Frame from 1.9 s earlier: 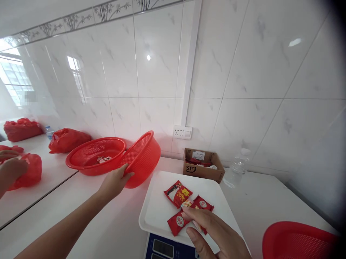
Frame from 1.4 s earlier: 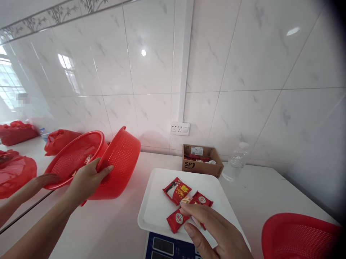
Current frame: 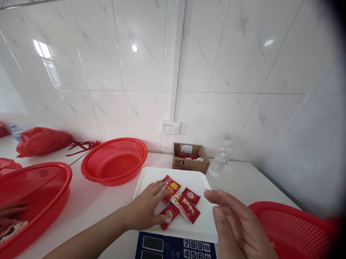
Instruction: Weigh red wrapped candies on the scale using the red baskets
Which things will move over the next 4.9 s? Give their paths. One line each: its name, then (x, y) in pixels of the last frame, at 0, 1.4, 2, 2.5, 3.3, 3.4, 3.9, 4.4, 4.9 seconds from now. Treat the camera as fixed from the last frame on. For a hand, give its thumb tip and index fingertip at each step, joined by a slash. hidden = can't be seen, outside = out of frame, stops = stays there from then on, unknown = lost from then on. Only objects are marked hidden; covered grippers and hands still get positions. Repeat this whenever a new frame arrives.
red candy packet with yellow print: (171, 187) (170, 188) (141, 175) (120, 166) stops
small red candy with oval logo: (169, 215) (113, 172) stops
small red candy with oval logo: (190, 196) (190, 196) (190, 196) (190, 196) (190, 196) (190, 196) (185, 193) (169, 200) (162, 216)
red, white and orange candy packet: (187, 208) (182, 202) (186, 203) (174, 194) (173, 198) (170, 200) (126, 167) (108, 173) (108, 173)
left hand: (169, 222)/(172, 190) (170, 207)/(175, 187) (144, 164)/(143, 156) (173, 197)/(177, 189) (168, 209)/(174, 194) (169, 205)/(173, 198) (132, 166)/(126, 154) (166, 207)/(173, 198) (168, 222)/(159, 225)
right hand: (214, 205)/(214, 193) (190, 195)/(180, 183) (191, 187)/(185, 177) (172, 193)/(170, 181) (180, 203)/(167, 192) (177, 203)/(164, 191) (190, 202)/(181, 186) (174, 199)/(169, 180) (160, 218)/(175, 226)

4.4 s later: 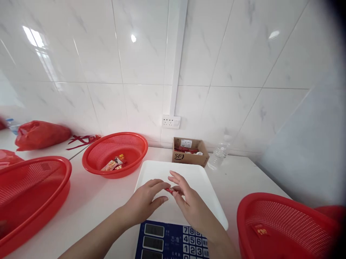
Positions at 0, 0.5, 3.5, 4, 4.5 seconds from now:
small red candy with oval logo: (170, 191) (164, 206) hidden hidden hidden
small orange-red candy: hidden hidden hidden outside (191, 187)
red candy with dark round logo: hidden hidden hidden outside (203, 196)
left hand: (166, 197)/(173, 189) (169, 211)/(160, 213) unknown
right hand: (175, 190)/(169, 173) (162, 207)/(176, 214) unknown

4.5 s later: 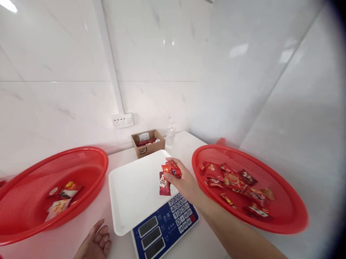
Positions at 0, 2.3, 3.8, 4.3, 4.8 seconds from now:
small orange-red candy: (167, 169) (130, 186) (130, 186) (130, 191) (145, 189)
dark red candy with white label: (164, 183) (150, 183) (144, 184) (148, 183) (151, 183)
red candy with dark round logo: (175, 171) (138, 174) stops
red candy with rectangular white label: (173, 164) (186, 179) (142, 200) (140, 202) (154, 196)
right hand: (165, 174)/(166, 160) (183, 182)/(175, 175) (148, 207)/(139, 182) (136, 216)/(128, 193) (149, 199)/(145, 177)

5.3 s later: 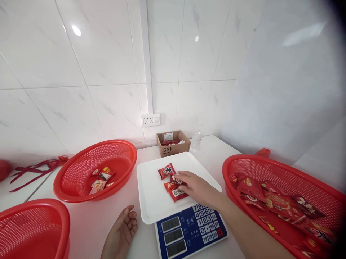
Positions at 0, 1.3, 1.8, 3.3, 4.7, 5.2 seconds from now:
red plastic basket: (31, 234) (31, 234) (31, 234) (31, 234) outside hidden
dark red candy with white label: (177, 180) (180, 174) (178, 172) (172, 169) stops
right hand: (179, 185)/(172, 175) (189, 179)/(181, 181) (188, 180)/(177, 176) (193, 165)/(184, 158) (186, 169)/(179, 164) (185, 171)/(177, 165)

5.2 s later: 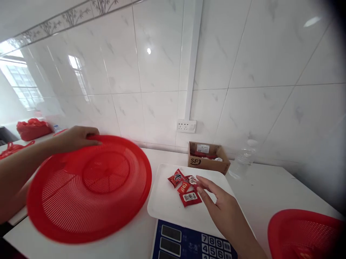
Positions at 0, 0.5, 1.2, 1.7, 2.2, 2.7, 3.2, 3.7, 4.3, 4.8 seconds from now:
red plastic basket: (138, 155) (138, 155) (138, 155) (90, 158) (76, 161) (80, 161) stops
red plastic basket: hidden hidden (144, 149) (140, 156) stops
red candy packet with yellow print: (140, 160) (140, 160) (140, 160) (96, 163) (82, 165) stops
red candy with dark round logo: (177, 178) (177, 178) (177, 178) (177, 178) (177, 178) (177, 178) (178, 176) (175, 173) (171, 170) (144, 157)
right hand: (199, 185)/(195, 176) (197, 189)/(191, 179) (192, 192)/(188, 181) (191, 193)/(186, 181) (188, 195)/(183, 183) (191, 195)/(186, 182) (197, 203)/(185, 188) (197, 201)/(186, 190) (196, 189)/(191, 179) (204, 181)/(202, 171)

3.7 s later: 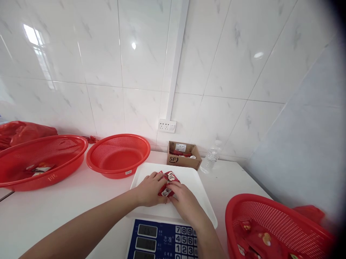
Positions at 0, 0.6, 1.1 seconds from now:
red candy with dark round logo: (154, 172) (151, 169) (122, 157)
left hand: (169, 202)/(170, 185) (145, 172)/(150, 171) (165, 182)/(167, 168)
right hand: (173, 196)/(164, 187) (173, 185)/(169, 176) (180, 177)/(179, 168)

